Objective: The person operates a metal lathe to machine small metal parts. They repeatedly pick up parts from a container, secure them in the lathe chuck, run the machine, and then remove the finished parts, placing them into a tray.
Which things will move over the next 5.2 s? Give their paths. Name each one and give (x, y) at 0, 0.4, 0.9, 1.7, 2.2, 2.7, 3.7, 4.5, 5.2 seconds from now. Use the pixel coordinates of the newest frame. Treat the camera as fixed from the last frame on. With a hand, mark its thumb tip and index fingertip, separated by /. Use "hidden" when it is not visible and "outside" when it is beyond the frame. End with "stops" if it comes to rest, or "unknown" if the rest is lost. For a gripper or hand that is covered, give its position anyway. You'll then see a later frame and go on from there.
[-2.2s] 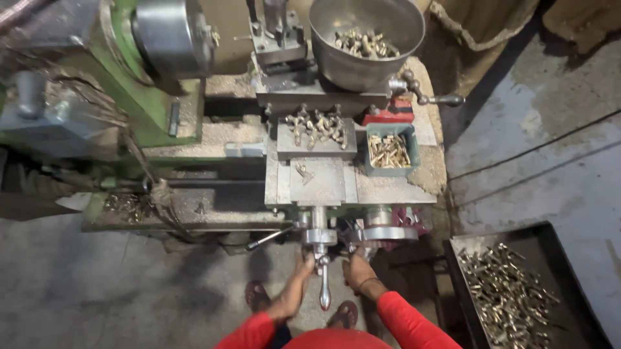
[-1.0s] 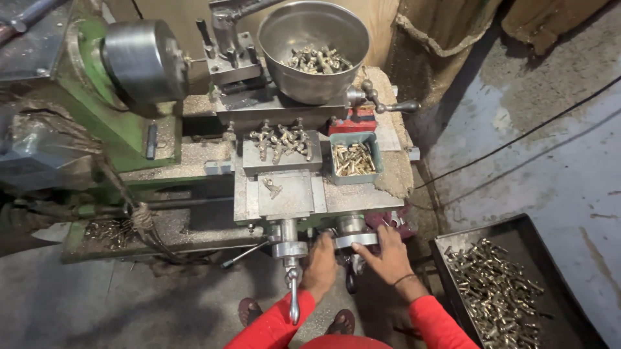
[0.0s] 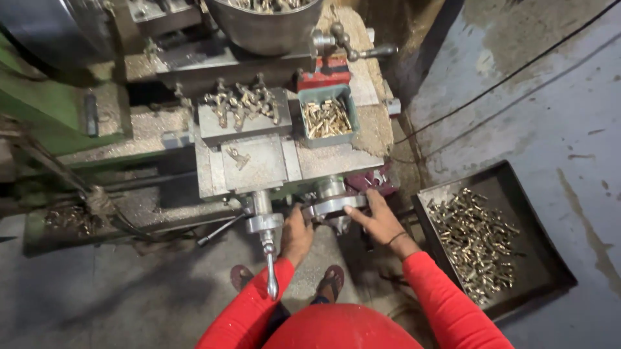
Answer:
left hand: (309, 220)/(304, 207) (316, 217)/(307, 202) (311, 215)/(306, 201) (309, 219)/(305, 207) (327, 229)/(297, 198) (306, 232)/(304, 224) (308, 219)/(307, 204) (272, 256)/(280, 257) (263, 238)/(271, 230)
right hand: (347, 213)/(366, 191) (338, 214)/(359, 190) (336, 214)/(364, 197) (353, 210)/(364, 193) (324, 218)/(347, 192) (360, 203)/(355, 198) (339, 216)/(355, 192) (297, 223)/(312, 211) (312, 229)/(317, 197)

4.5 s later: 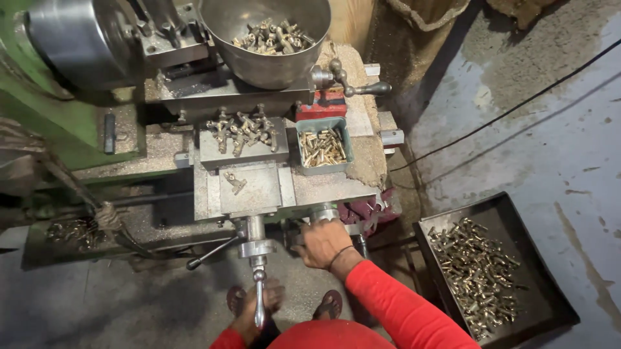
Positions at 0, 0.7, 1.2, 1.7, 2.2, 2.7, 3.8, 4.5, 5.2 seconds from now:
large steel handwheel: (332, 233) (331, 235) (336, 230) (349, 234) (350, 231) (331, 237) (324, 232) stops
chrome crank handle with dial: (258, 272) (260, 272) (269, 268) (274, 271) (268, 271) (261, 275) stops
small brass T-fitting: (235, 182) (235, 182) (235, 182) (235, 182) (235, 182) (235, 182) (346, 190) (335, 196) hidden
left hand: (270, 281)/(278, 281) (262, 263)/(271, 254) (290, 272)/(246, 240) (287, 282)/(271, 246) (259, 266)/(275, 251) (285, 258)/(291, 258) (319, 146)/(319, 150) (323, 197)/(330, 168) (206, 273)/(196, 267)
right hand: (297, 249)/(312, 237) (311, 255)/(317, 223) (314, 269)/(317, 265) (311, 268)/(325, 251) (346, 263)/(360, 240) (352, 250)/(368, 227) (346, 194)/(342, 177) (330, 203)/(347, 177) (476, 265)/(479, 255)

